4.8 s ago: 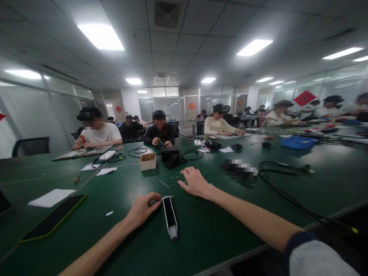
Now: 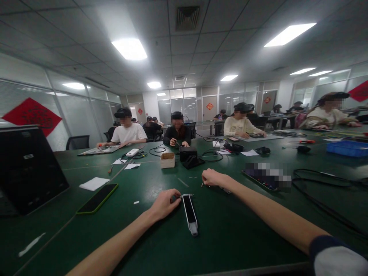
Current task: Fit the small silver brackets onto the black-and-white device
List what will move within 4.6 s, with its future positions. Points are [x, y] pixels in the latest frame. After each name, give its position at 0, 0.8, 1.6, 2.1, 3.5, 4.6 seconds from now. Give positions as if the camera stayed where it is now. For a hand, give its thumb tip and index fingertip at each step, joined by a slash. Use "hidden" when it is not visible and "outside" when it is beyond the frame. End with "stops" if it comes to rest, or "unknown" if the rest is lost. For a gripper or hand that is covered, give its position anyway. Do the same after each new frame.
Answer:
left hand: [180, 200]/[182, 197] [179, 193]/[178, 188] [176, 200]/[178, 199] [179, 199]/[181, 199] stops
right hand: [207, 184]/[206, 185] [182, 187]/[179, 185] [195, 196]/[193, 195] [193, 197]/[192, 197] [209, 185]/[210, 185] [208, 185]/[209, 185]

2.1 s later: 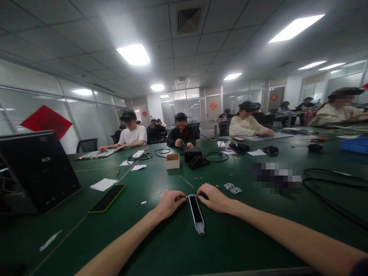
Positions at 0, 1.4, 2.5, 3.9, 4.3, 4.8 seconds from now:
right hand: [199, 198]/[198, 198] [214, 186]/[216, 186] [213, 186]/[215, 186] [214, 190]/[220, 193] [209, 191]/[209, 191] [200, 198]/[198, 196]

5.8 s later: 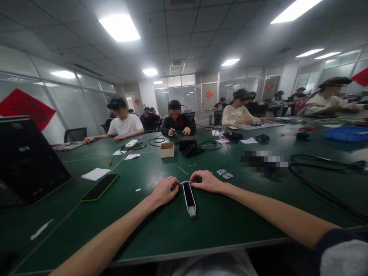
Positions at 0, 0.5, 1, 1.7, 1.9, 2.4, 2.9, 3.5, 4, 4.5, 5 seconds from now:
small silver bracket: [221, 172] [221, 172] [221, 172] [221, 172] [221, 172] [221, 172] [221, 172] [221, 172] [197, 171] [186, 173] [225, 175]
small silver bracket: [228, 176] [228, 176] [228, 176] [228, 176] [228, 176] [228, 176] [228, 176] [227, 176] [204, 175] [193, 182] [230, 178]
left hand: [177, 187]/[178, 187] [177, 187]/[179, 187] [177, 186]/[179, 187] [177, 186]/[179, 187] [177, 186]/[179, 187] [178, 186]/[179, 187] [179, 185]/[180, 186] [179, 186]/[180, 185] [179, 178]/[178, 179] [177, 173]/[178, 175] [183, 187]/[182, 185]
right hand: [191, 185]/[190, 183] [192, 184]/[190, 183] [192, 184]/[191, 183] [192, 185]/[190, 183] [192, 185]/[190, 183] [191, 185]/[189, 183] [190, 184]/[186, 184] [228, 176]/[222, 175] [203, 172]/[199, 173] [195, 177]/[187, 179] [228, 174]/[223, 172]

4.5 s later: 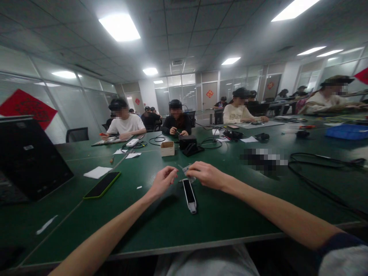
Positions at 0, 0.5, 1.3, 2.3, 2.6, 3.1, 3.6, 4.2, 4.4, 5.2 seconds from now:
small silver bracket: [186, 170] [224, 172] [221, 170] stops
small silver bracket: [192, 178] [228, 175] [222, 174] stops
left hand: [176, 170]/[178, 172] [182, 184]/[182, 182] stops
right hand: [194, 173]/[187, 176] [226, 172]/[222, 170] [189, 182]/[189, 181] [226, 155]/[234, 150] [229, 154]/[239, 149] [226, 155]/[236, 150] [210, 159]/[214, 156] [208, 162]/[213, 160] [208, 161]/[213, 159] [253, 161]/[256, 153]

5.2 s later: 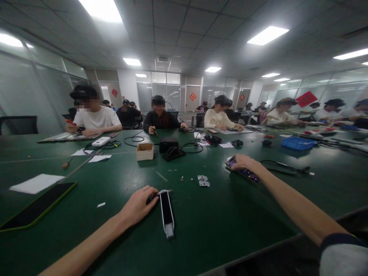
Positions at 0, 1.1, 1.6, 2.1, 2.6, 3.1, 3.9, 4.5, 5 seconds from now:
small silver bracket: [202, 179] [202, 179] [202, 179] [202, 179] [202, 179] [202, 179] [201, 179] [155, 187] [148, 197]
left hand: [158, 197]/[159, 196] [157, 199]/[159, 197] [157, 200]/[158, 198] [155, 200]/[157, 196] [157, 199]/[157, 197] [157, 199]/[159, 194] [157, 202]/[159, 193] [157, 192]/[157, 193] [145, 198]/[151, 197]
right hand: [232, 169]/[235, 161] [221, 161]/[220, 160] [216, 162]/[213, 159] [213, 161]/[211, 159] [181, 191]/[179, 192] [197, 173]/[196, 174] [204, 179]/[202, 181] [158, 187]/[156, 183] [177, 194]/[175, 194]

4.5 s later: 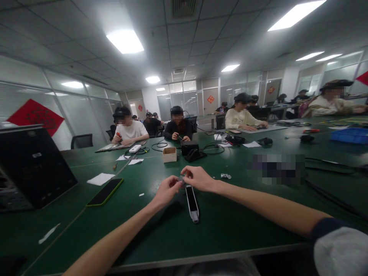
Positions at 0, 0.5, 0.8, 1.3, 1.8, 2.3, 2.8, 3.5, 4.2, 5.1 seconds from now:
small silver bracket: [181, 179] [176, 189] [178, 191] [177, 188] [179, 189] [178, 189] [177, 190] [178, 192] hidden hidden
small silver bracket: [226, 176] [226, 176] [226, 176] [226, 176] [226, 176] [223, 174] [207, 178] [201, 186] [200, 193] [199, 190]
left hand: [183, 181]/[183, 183] [174, 187]/[178, 188] [176, 188]/[180, 188] [180, 189]/[181, 186] [183, 190]/[183, 186] [181, 189]/[183, 190] stops
right hand: [183, 178]/[181, 175] [200, 186]/[198, 186] [197, 187]/[197, 188] [197, 187]/[197, 189] [197, 188]/[197, 187] [228, 176]/[225, 173] [207, 182]/[208, 182] [198, 189]/[197, 187] [196, 189]/[195, 189] [207, 183]/[205, 182]

